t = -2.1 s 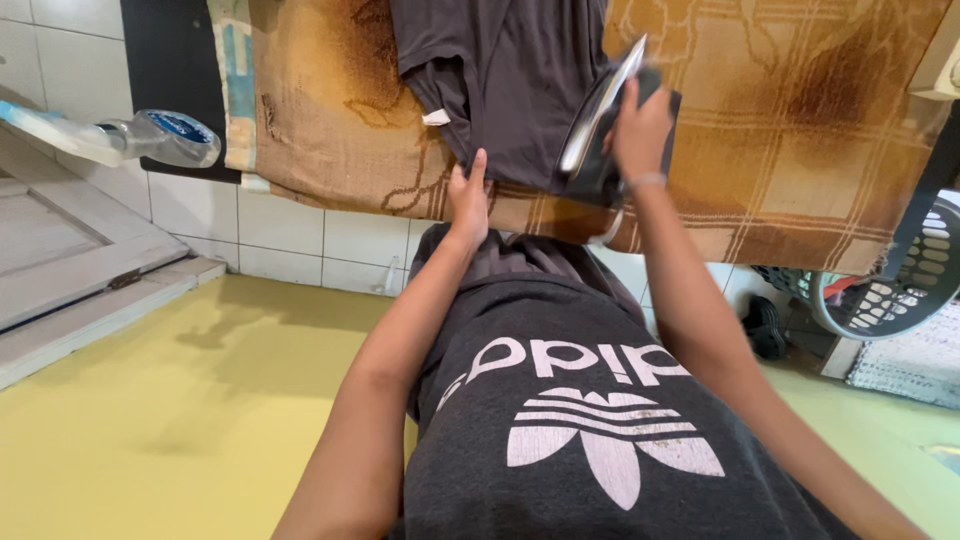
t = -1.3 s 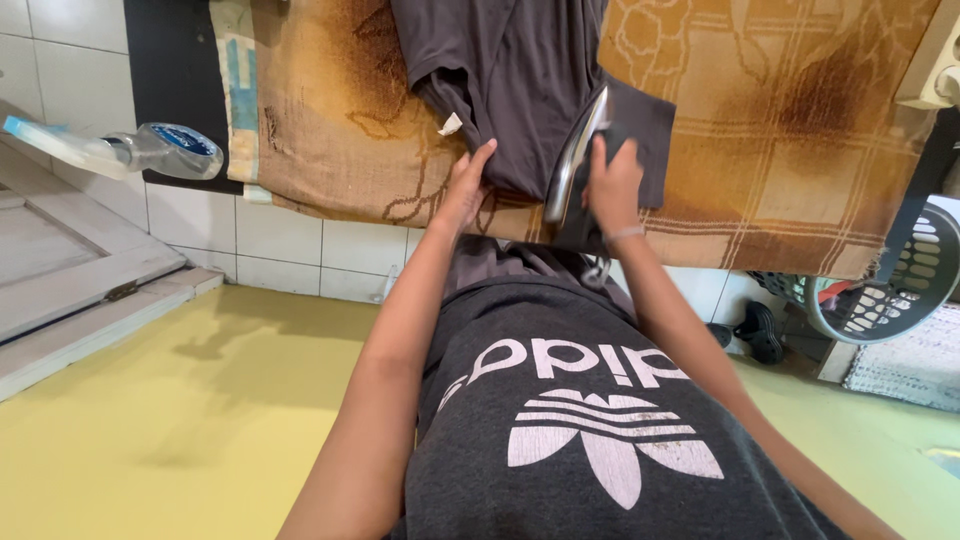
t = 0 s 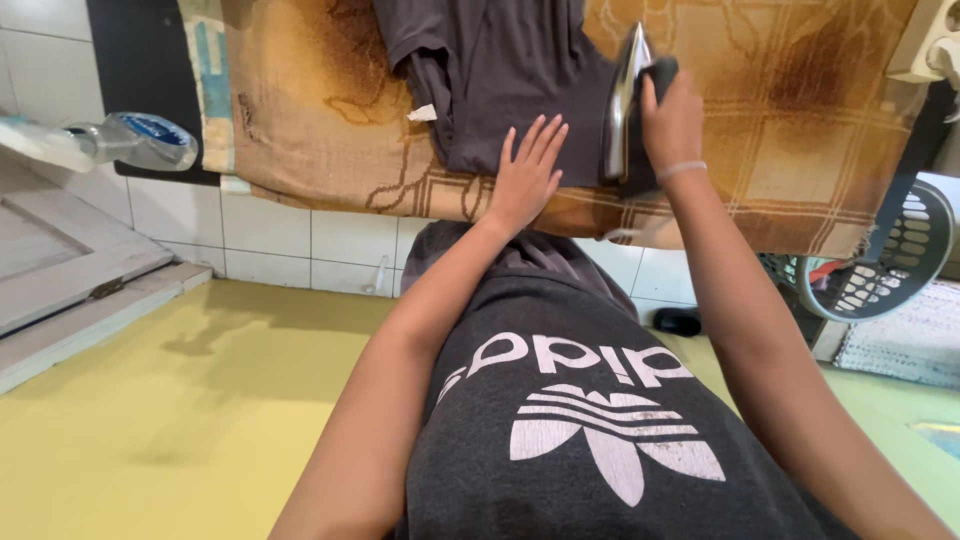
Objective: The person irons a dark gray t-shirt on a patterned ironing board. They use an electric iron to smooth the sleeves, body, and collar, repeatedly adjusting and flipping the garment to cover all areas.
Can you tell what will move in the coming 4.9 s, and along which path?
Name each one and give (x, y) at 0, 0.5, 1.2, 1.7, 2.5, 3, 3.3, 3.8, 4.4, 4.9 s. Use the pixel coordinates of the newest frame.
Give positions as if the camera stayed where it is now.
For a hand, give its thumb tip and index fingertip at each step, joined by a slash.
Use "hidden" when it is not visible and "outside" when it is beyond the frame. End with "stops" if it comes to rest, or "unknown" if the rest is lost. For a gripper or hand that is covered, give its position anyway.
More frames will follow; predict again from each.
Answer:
electric iron: (636, 116) (633, 153) (612, 160) (565, 132) (527, 125) (522, 141) (525, 140) (516, 138) (504, 149) (502, 146)
left hand: (559, 172)/(560, 125) (555, 183)/(554, 128) (532, 180)/(537, 135) (446, 179)/(431, 159) (456, 153)/(443, 158) (448, 166)/(435, 167) (443, 170)/(433, 166) (442, 169)/(432, 167) (434, 173)/(420, 166) (433, 172)/(420, 167)
right hand: (647, 77)/(670, 81) (634, 128)/(659, 128) (608, 141)/(633, 142) (557, 125)/(584, 107) (501, 132)/(524, 114) (503, 155)/(531, 137) (501, 147)/(525, 133) (487, 139)/(512, 122) (489, 165)/(513, 139) (481, 163)/(503, 138)

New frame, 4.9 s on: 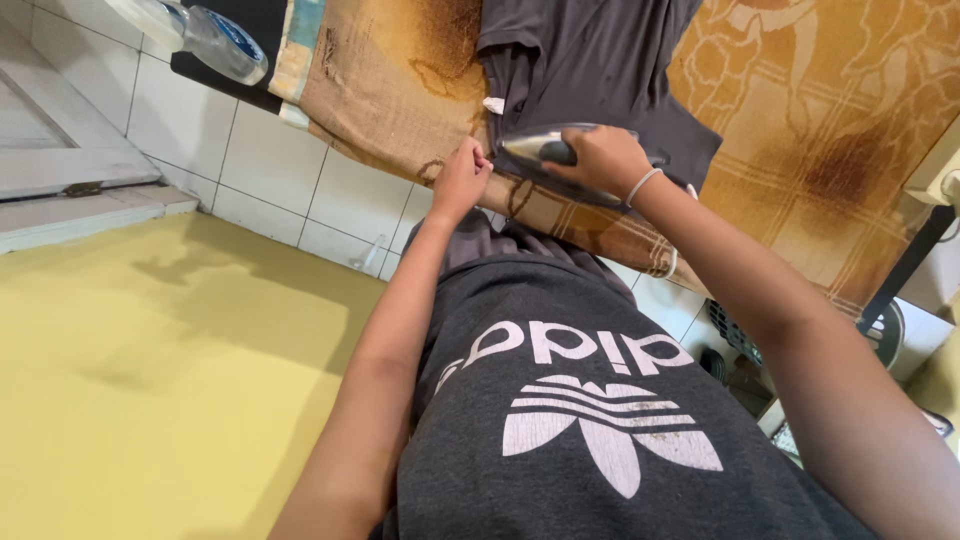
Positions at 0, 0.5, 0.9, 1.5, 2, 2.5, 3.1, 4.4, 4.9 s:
electric iron: (569, 159) (627, 144) (637, 209) (672, 159) (631, 189) (648, 165) (621, 192) (574, 199) (559, 189)
dark gray t-shirt: (586, 75) (568, 80) (574, 95) (574, 95) (574, 95) (565, 107) (563, 105) stops
left hand: (488, 166)/(478, 158) (492, 162)/(485, 152) (556, 182)/(555, 127) (553, 193)/(548, 133) (537, 175)/(541, 154) (506, 179)/(513, 184) (502, 178)/(493, 173) (493, 170)/(476, 164) (474, 164)/(467, 154)
right hand: (545, 169)/(570, 152) (610, 132)/(641, 122) (620, 205)/(645, 203) (702, 117)/(704, 135) (655, 156)/(660, 173) (677, 128)/(678, 144) (643, 160)/(646, 180) (546, 212)/(577, 203) (528, 200)/(558, 191)

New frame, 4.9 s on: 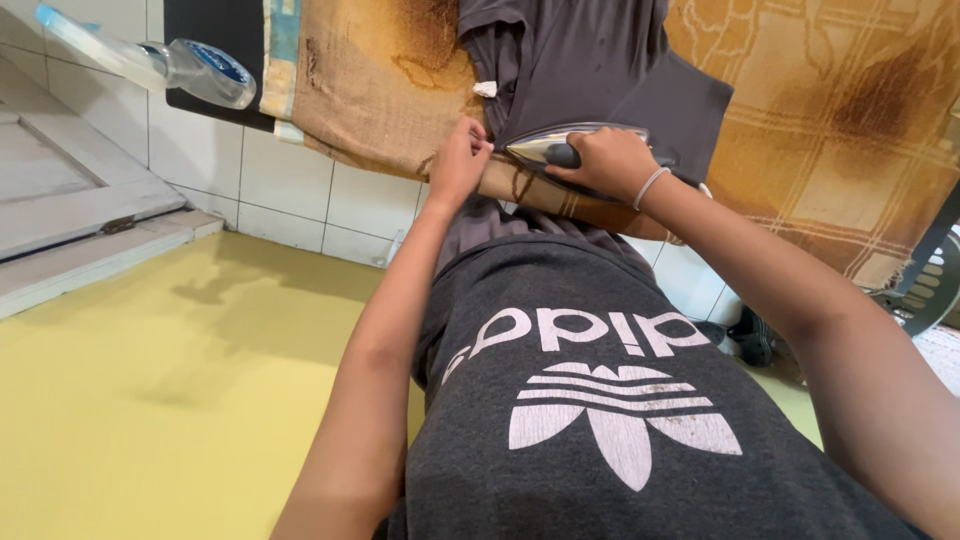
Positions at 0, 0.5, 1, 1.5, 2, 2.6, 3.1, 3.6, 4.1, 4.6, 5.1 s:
electric iron: (578, 156) (594, 150) (692, 133) (676, 121) (633, 155) (663, 116) (680, 96) (721, 170) (702, 78) (644, 143) (670, 94)
left hand: (487, 145)/(478, 135) (519, 135)/(519, 122) (559, 168)/(544, 113) (557, 169)/(543, 114) stops
right hand: (547, 173)/(577, 158) (561, 165)/(587, 147) (680, 100)/(708, 105) (699, 78)/(706, 89) (642, 137)/(652, 147) (678, 78)/(684, 88) (695, 57)/(705, 66) (721, 150)/(742, 149) (709, 26)/(727, 38) (650, 116)/(661, 135) (698, 38)/(702, 58)

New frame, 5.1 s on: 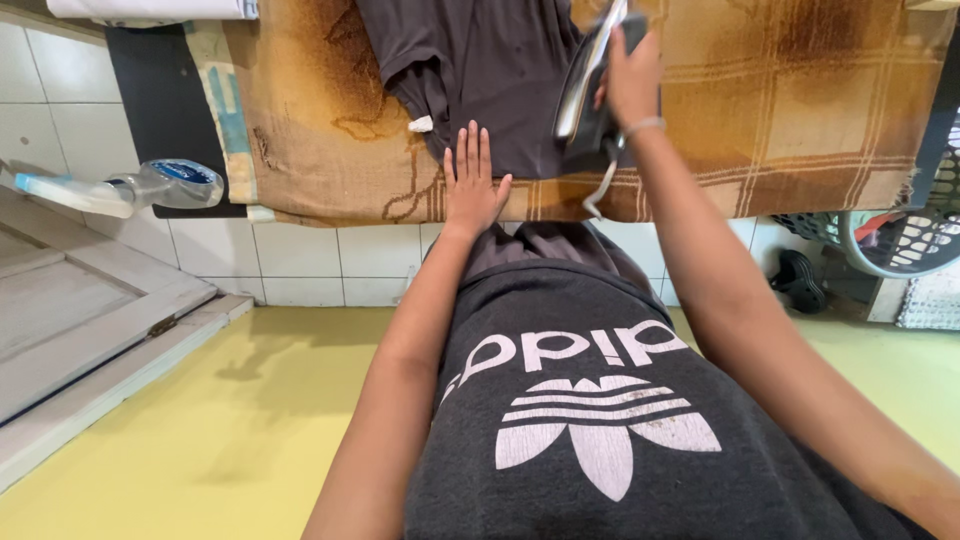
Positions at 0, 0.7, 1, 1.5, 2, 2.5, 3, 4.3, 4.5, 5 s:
electric iron: (598, 87) (608, 80) (659, 95) (766, 125) (841, 65) stops
dark gray t-shirt: (489, 72) (489, 72) (489, 72) (489, 72) (489, 72) (504, 8) outside (512, 111) (512, 108) (503, 113)
left hand: (508, 177)/(479, 131) (512, 178)/(484, 131) (511, 176)/(482, 128) (508, 172)/(479, 125) (492, 165)/(487, 132) (477, 153)/(474, 141) (445, 96)/(442, 80) outside outside outside
right hand: (613, 25)/(625, 42) (614, 29)/(635, 31) (656, 60)/(680, 49) (772, 89)/(800, 85) (674, 120)/(685, 77) (654, 151)/(655, 136) (723, 57)/(733, 44) (750, 129)/(753, 129) (710, 110)/(716, 112) (671, 69)/(684, 59)

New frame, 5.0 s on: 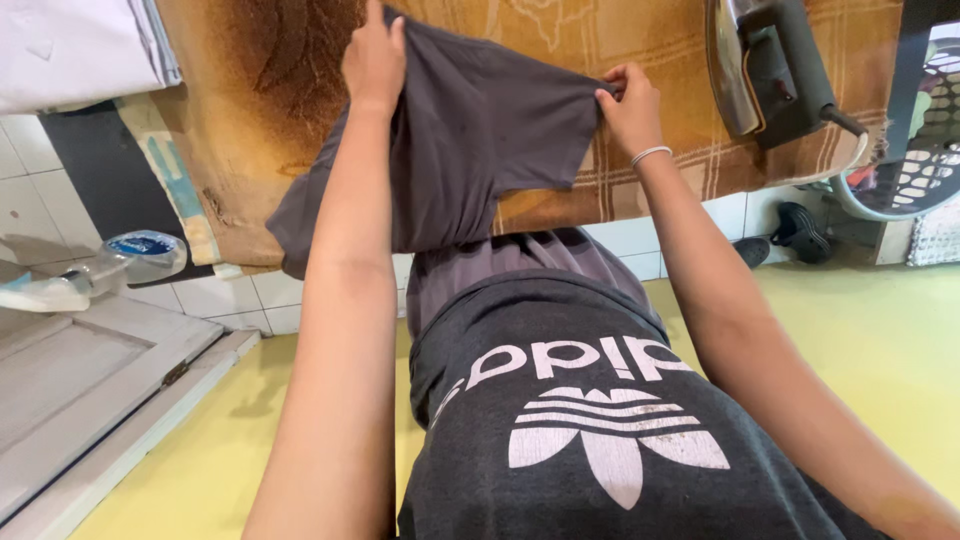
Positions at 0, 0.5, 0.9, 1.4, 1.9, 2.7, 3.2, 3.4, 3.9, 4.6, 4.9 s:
electric iron: (770, 67) (770, 67) (770, 67) (770, 67) (759, 61) (518, 174) (517, 93) (526, 104) (578, 118) (516, 167) (509, 81)
dark gray t-shirt: (450, 147) (423, 150) (431, 151) (434, 151) (420, 148) stops
left hand: (397, 21)/(377, 9) (482, 113)/(483, 83) (552, 182)/(548, 169) (562, 186)/(565, 175) (562, 193)/(562, 182) (471, 129)/(448, 81) (473, 130)/(447, 84) (472, 132)/(445, 83) stops
right hand: (600, 91)/(612, 80) (599, 72)/(604, 70) (589, 74)/(600, 75) (604, 82)/(613, 77) (755, 26)/outside (513, 158)/(545, 146) (516, 44)/(538, 42) (528, 58)/(544, 62) (587, 61)/(604, 63) (510, 139)/(526, 139) (506, 25)/(522, 39)

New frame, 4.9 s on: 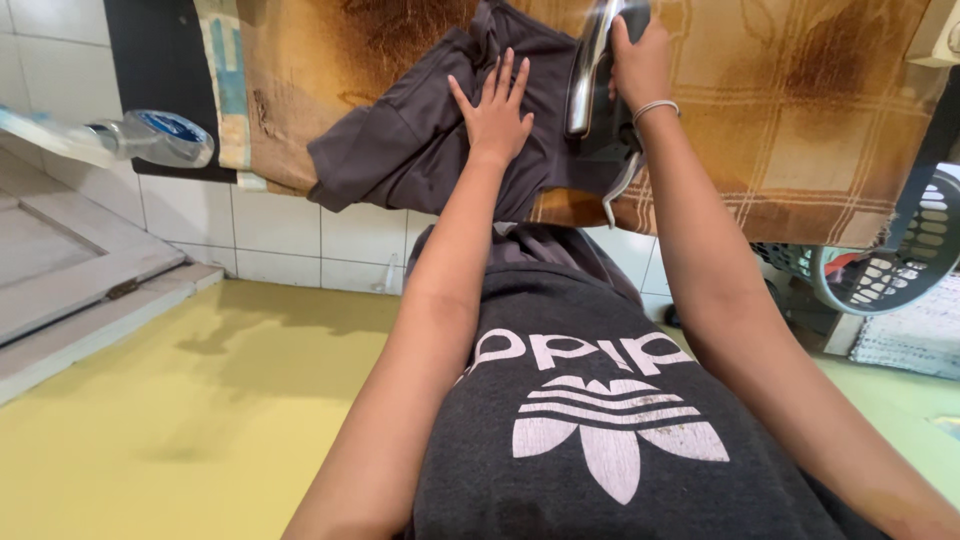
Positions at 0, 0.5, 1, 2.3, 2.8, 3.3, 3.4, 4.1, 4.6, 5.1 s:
electric iron: (606, 71) (589, 150) (597, 109) (672, 108) (641, 135) (643, 127) (647, 110) (648, 100) stops
left hand: (530, 116)/(524, 60) (527, 116)/(522, 57) (527, 115)/(524, 57) (524, 119)/(520, 60) (523, 118)/(518, 59) (522, 121)/(520, 62) (523, 121)/(521, 63) (560, 175)/(549, 90) (559, 180)/(550, 95) (557, 185)/(550, 97)
right hand: (613, 18)/(622, 36) (585, 123)/(596, 133) (597, 66)/(603, 83) (667, 73)/(702, 63) (620, 144)/(646, 129) (622, 141)/(643, 122) (625, 109)/(654, 90) (624, 93)/(652, 70) (628, 108)/(653, 85) (627, 101)/(655, 82)

